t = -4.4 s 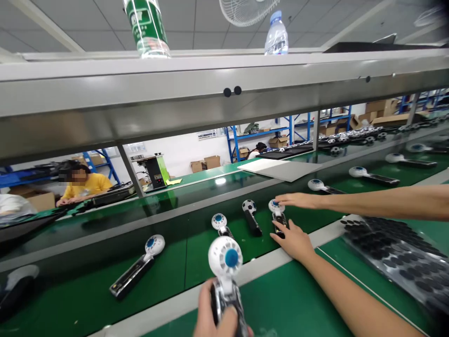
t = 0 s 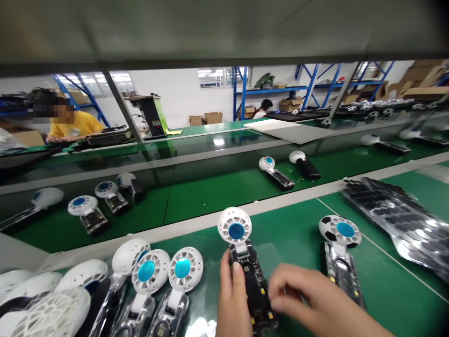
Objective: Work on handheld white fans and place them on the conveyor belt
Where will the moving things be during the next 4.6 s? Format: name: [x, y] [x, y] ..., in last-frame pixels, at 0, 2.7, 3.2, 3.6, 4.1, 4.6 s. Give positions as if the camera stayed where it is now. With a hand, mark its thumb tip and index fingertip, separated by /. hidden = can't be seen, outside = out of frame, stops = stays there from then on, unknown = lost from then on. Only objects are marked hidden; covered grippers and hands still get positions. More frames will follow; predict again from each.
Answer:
white handheld fan with blue center: [246, 267] [252, 177] stops
soccer-ball patterned handheld fan: [342, 257] [263, 285] [266, 272] [266, 270] stops
left hand: [232, 259]/[230, 251] [238, 233]/[273, 261] [250, 245]/[253, 239] [248, 245]/[253, 240] [249, 244]/[256, 234] [251, 243]/[258, 235]

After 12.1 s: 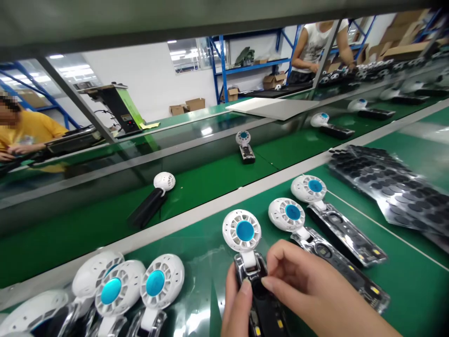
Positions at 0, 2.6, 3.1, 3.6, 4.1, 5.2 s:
white handheld fan with black back: [152, 199] [219, 195] [251, 274] [261, 280] [260, 274] [260, 276]
left hand: [244, 271]/[246, 256] [210, 198]/[225, 198] [261, 287]/[250, 258] [286, 311]/[245, 261] [283, 313]/[247, 262] [284, 306]/[247, 262]

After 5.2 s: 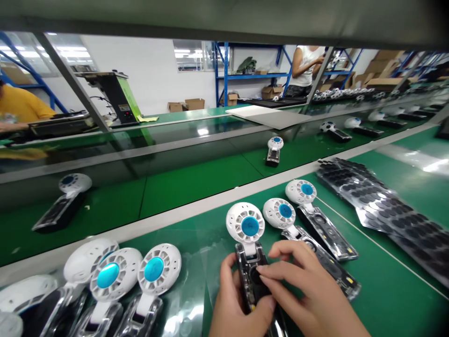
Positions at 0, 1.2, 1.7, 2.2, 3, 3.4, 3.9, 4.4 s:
white handheld fan with black back: [253, 267] [221, 184] [196, 168] stops
white handheld fan with blue center: [303, 240] [303, 240] [296, 238] [306, 241] [264, 259] [266, 260] [268, 257] [271, 252]
left hand: [274, 292]/[240, 256] [221, 182]/[216, 180] [340, 251]/[293, 212] [332, 256]/[276, 215] [291, 284]/[257, 243] [291, 275]/[259, 244] [295, 283]/[254, 242] [294, 275]/[261, 241]

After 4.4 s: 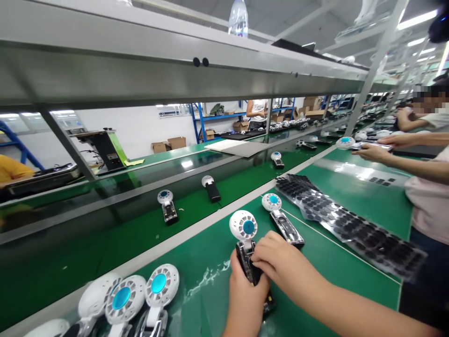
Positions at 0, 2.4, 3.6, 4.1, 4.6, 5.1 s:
white handheld fan with blue center: [282, 219] [231, 264] [233, 268] [228, 266] [229, 263] [214, 237]
left hand: [262, 265]/[241, 248] [221, 254]/[220, 248] [219, 259]/[219, 255] [224, 259]/[218, 256] [227, 262]/[218, 263] [209, 225]/[206, 228]

